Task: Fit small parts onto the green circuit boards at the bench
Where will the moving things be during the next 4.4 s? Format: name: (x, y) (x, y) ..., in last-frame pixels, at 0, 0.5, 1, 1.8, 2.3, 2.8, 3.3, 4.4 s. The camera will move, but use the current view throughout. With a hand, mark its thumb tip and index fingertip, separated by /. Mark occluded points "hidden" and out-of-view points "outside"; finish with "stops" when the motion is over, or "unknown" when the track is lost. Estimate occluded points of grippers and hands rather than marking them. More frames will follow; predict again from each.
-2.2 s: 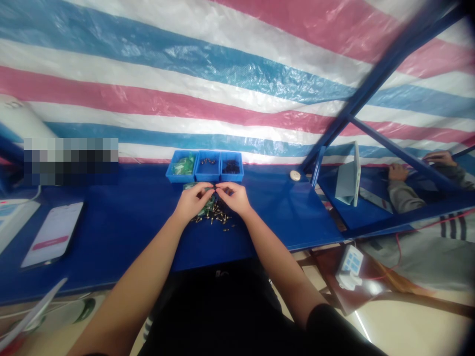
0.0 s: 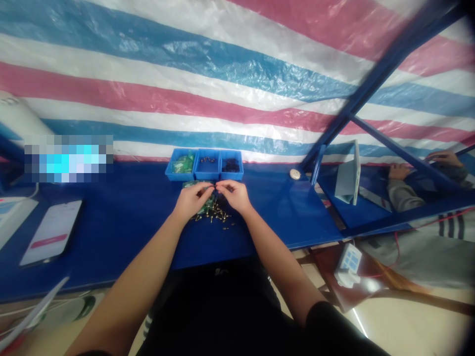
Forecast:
small black plastic part: hidden hidden hidden (221, 194) (223, 192) (224, 188) (216, 188) (216, 186)
right hand: (218, 187)/(217, 185) (221, 183)/(221, 183) (227, 177)/(227, 179) (228, 197)/(220, 194) (227, 195)/(224, 196) (226, 190)/(224, 190) (218, 192)/(215, 191) (218, 188)/(216, 185)

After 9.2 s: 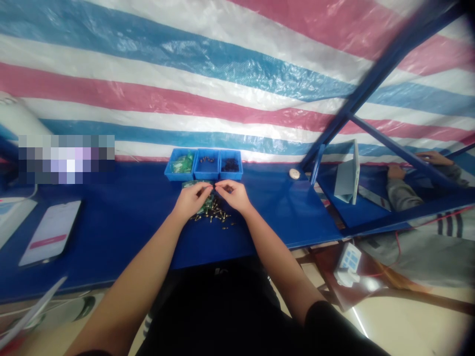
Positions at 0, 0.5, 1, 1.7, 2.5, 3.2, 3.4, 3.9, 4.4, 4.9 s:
right hand: (217, 188)/(216, 185) (230, 172)/(232, 163) (220, 189)/(215, 188) (220, 187)/(220, 188) (217, 187)/(217, 185) stops

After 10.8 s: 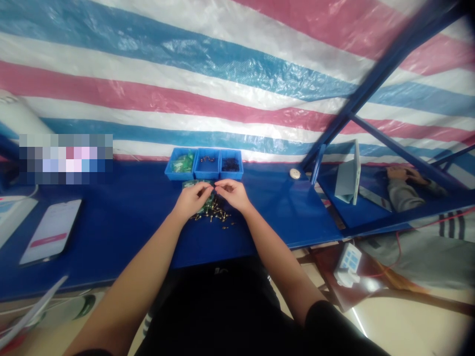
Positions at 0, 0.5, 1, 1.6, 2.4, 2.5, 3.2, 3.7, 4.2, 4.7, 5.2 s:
right hand: (216, 189)/(215, 185) (216, 189)/(215, 185) (226, 176)/(228, 167) (222, 189)/(215, 184) (218, 188)/(217, 188) (217, 189)/(216, 189) (217, 188)/(217, 186) stops

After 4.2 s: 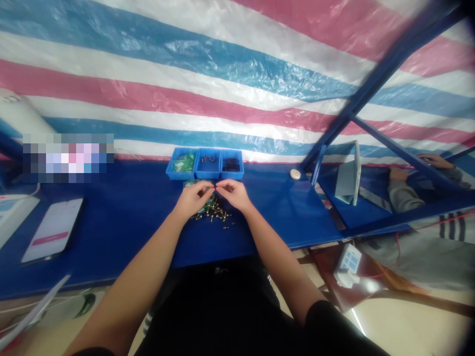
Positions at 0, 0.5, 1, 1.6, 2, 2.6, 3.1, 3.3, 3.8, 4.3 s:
left hand: (213, 191)/(213, 188) (213, 190)/(212, 188) (212, 190)/(212, 188) (212, 190)/(210, 188) (212, 189)/(211, 190) (212, 190)/(212, 188) (213, 190)/(212, 186) (213, 190)/(212, 189) (210, 188)/(210, 191) (204, 184)/(204, 188)
right hand: (217, 189)/(217, 186) (217, 189)/(216, 186) (218, 188)/(216, 184) (218, 189)/(216, 184) (218, 189)/(216, 183) (218, 189)/(217, 185) (218, 189)/(217, 185) (218, 189)/(216, 185) (226, 172)/(229, 164) (211, 198)/(208, 194)

